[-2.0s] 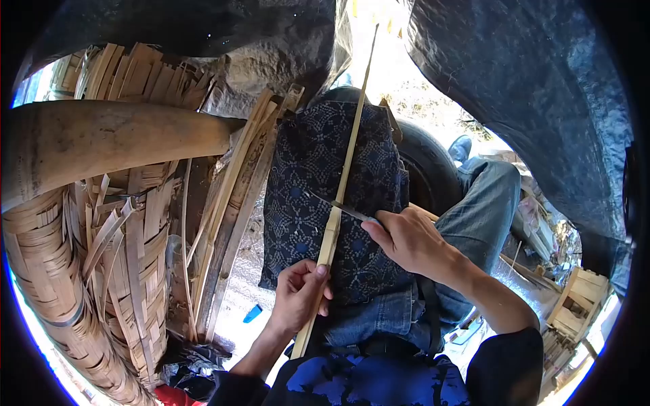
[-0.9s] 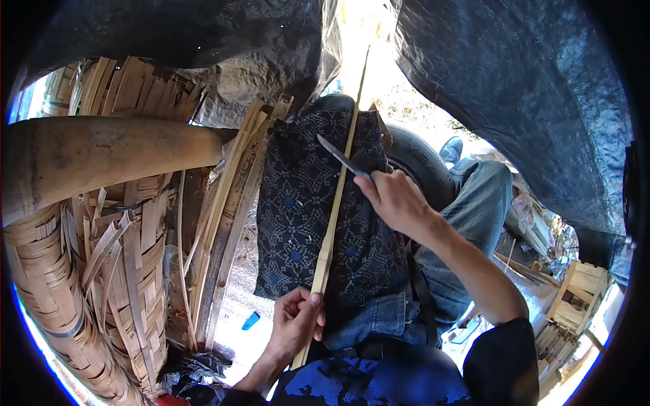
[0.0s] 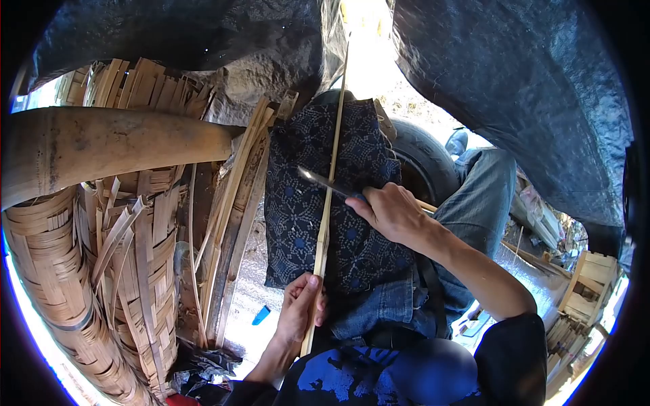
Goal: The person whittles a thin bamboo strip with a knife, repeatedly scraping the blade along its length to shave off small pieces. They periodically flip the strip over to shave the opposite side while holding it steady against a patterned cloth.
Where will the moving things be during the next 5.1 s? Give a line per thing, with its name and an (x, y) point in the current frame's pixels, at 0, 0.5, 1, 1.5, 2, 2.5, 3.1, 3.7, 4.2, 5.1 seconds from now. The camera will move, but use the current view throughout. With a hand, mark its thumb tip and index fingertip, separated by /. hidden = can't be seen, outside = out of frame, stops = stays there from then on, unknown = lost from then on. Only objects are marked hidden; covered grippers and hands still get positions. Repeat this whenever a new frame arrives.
thin tapered bamboo strip: (327, 208) (326, 220) (320, 199) (315, 201) (312, 202) (310, 204) (318, 203) (317, 202) (316, 201) (322, 198)
knife with blue handle: (350, 194) (359, 138) (375, 135) (346, 201) (338, 201) (336, 196) (336, 164) (341, 159) (364, 114) (343, 190)
left hand: (313, 275)/(321, 291) (310, 299)/(317, 313) (306, 266)/(316, 293) (297, 252)/(298, 289) (297, 254)/(298, 291) (297, 256)/(297, 291) (302, 259)/(301, 293) unknown
right hand: (348, 202)/(377, 211) (357, 149)/(382, 158) (383, 141)/(387, 163) (350, 206)/(368, 212) (335, 211)/(364, 212) (331, 205)/(359, 208) (335, 172)/(359, 185) (342, 171)/(366, 175) (363, 122)/(373, 149) (342, 198)/(368, 207)

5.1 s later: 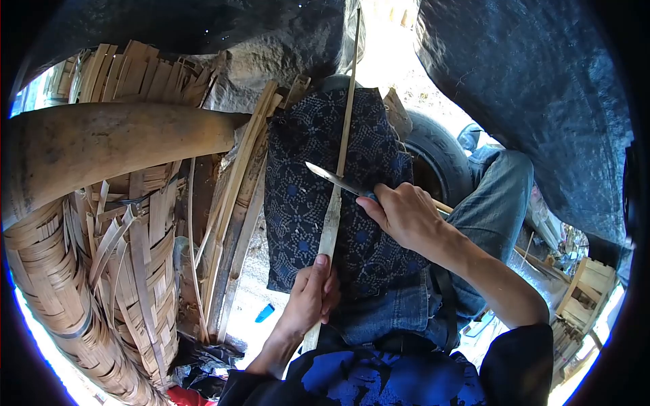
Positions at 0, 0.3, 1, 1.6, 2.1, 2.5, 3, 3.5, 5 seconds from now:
thin tapered bamboo strip: (338, 201) (340, 200) (341, 207) (345, 202) (341, 216) (329, 238) (351, 215) (351, 221) (327, 200)
knife with blue handle: (361, 192) (355, 160) (374, 135) (368, 193) (361, 167) (398, 85) (391, 197) (381, 187) (367, 185)
right hand: (360, 201)/(387, 210) (357, 169)/(386, 185) (376, 140)/(392, 164) (367, 203)/(391, 214) (366, 176)/(387, 193) (396, 79)/(401, 104) (394, 203)/(411, 218) (378, 194)/(400, 210) (367, 194)/(397, 201)

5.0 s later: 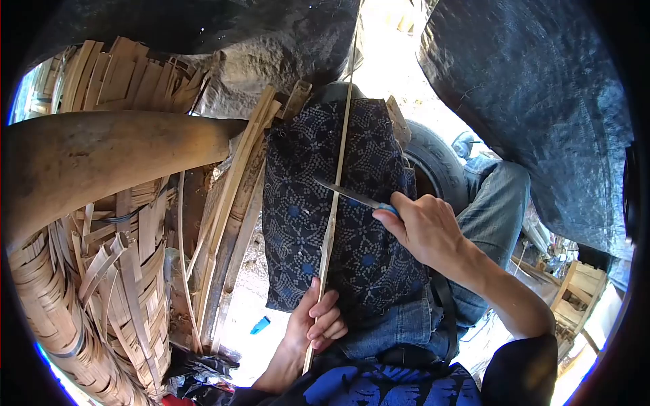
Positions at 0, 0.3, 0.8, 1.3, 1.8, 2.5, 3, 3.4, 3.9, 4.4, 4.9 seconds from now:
thin tapered bamboo strip: (332, 218) (333, 217) (338, 225) (344, 244) (344, 248) (336, 251) (346, 225) (349, 227) (341, 260) (343, 229) (352, 231)
knife with blue handle: (375, 204) (367, 201) (355, 146) (379, 113) (383, 155) (402, 118) (373, 212) (370, 189) (371, 126) (391, 170) (380, 207)
left hand: (310, 278)/(311, 316) (310, 279)/(312, 317) (313, 292)/(313, 329) (321, 311)/(316, 345) (317, 318)/(314, 351) (312, 313)/(312, 347) (324, 263)/(327, 296) (327, 273)/(330, 309) (316, 322)/(314, 356) (326, 290)/(335, 319) (340, 292)/(338, 312)
right hand: (375, 214)/(404, 220) (366, 213)/(396, 219) (354, 154)/(383, 171) (384, 120)/(391, 140) (381, 161)/(400, 175) (400, 108)/(409, 148) (376, 222)/(394, 227) (374, 193)/(392, 206) (375, 131)/(396, 160) (398, 174)/(401, 200) (380, 214)/(399, 226)

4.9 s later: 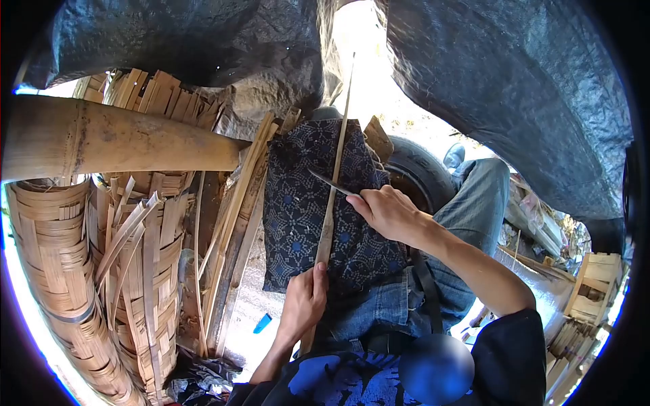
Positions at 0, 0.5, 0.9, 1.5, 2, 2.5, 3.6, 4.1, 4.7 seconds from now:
thin tapered bamboo strip: (329, 213) (326, 218) (329, 235) (324, 217) (326, 224) (328, 229) (328, 223) (332, 231) (331, 223)
knife with blue handle: (351, 194) (347, 197) (354, 167) (358, 192) (353, 186) (345, 162) (362, 179) (369, 146) (360, 177)
left hand: (320, 263)/(322, 288) (321, 270)/(321, 292) (320, 295)/(319, 317) (320, 270)/(312, 285) (323, 276)/(314, 289) (326, 280)/(317, 295) (322, 282)/(313, 293) (326, 295)/(316, 306) (324, 285)/(316, 298)
right hand: (350, 197)/(372, 212) (346, 202)/(368, 212) (355, 171)/(369, 190) (360, 194)/(376, 207) (350, 190)/(374, 205) (341, 166)/(363, 180) (360, 180)/(382, 193) (366, 151)/(380, 169) (358, 179)/(384, 195)

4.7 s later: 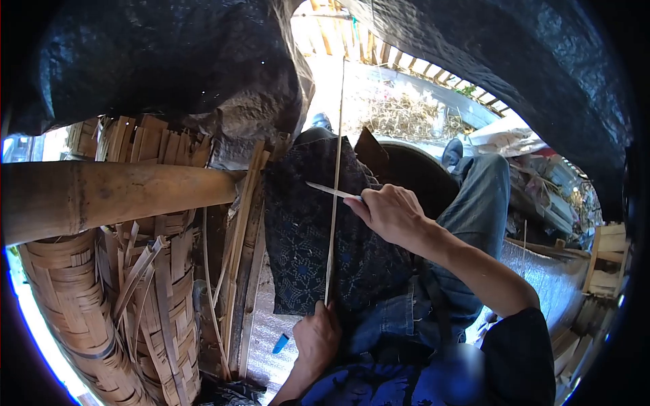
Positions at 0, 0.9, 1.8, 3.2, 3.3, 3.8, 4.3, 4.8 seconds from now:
thin tapered bamboo strip: (331, 244) (328, 236) (330, 237) (318, 241) (318, 247) (315, 250) (316, 227) (317, 232)
knife with blue handle: (352, 197) (341, 199) (346, 173) (336, 192) (337, 177) (346, 110) (344, 224) (337, 169)
left hand: (331, 304)/(325, 317) (316, 293)/(326, 321) (318, 293)/(324, 324) (307, 292)/(303, 320) (307, 300)/(303, 328) (302, 308)/(303, 338) (303, 268)/(311, 297) (304, 280)/(309, 311)
right hand: (351, 199)/(379, 211) (345, 204)/(359, 206) (344, 177)/(366, 186) (334, 194)/(358, 200) (334, 181)/(358, 188) (343, 107)/(358, 131) (342, 232)/(365, 232) (339, 171)/(362, 184)

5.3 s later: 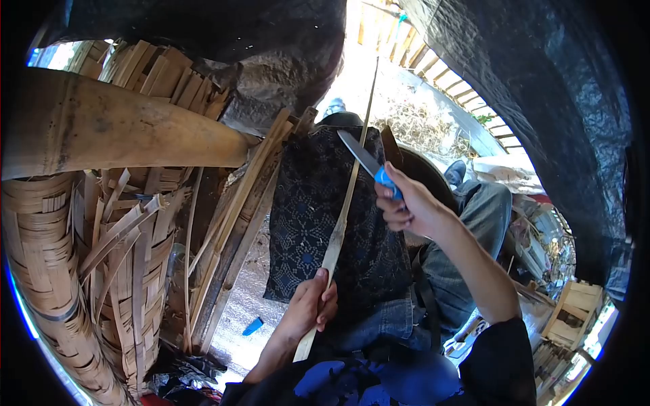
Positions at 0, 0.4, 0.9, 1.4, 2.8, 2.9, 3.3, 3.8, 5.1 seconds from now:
thin tapered bamboo strip: (342, 218) (343, 220) (343, 219) (345, 223) (342, 229) (340, 234) (340, 239) (337, 233) (331, 256)
knife with blue handle: (380, 175) (367, 227) (360, 223) (369, 196) (366, 212) (364, 201) (371, 191) (364, 211) (366, 151)
left hand: (319, 266)/(325, 301) (321, 264)/(327, 300) (323, 266)/(326, 301) (323, 271)/(327, 305) (317, 279)/(312, 310) (317, 282)/(311, 313) (315, 286)/(311, 316) (313, 284)/(308, 316) (303, 317)/(298, 348)
right hand: (391, 162)/(393, 197) (368, 234)/(385, 239) (357, 232)/(378, 235) (369, 203)/(385, 220) (365, 218)/(382, 231) (362, 204)/(380, 220) (370, 194)/(385, 210) (359, 216)/(381, 227) (369, 155)/(389, 177)

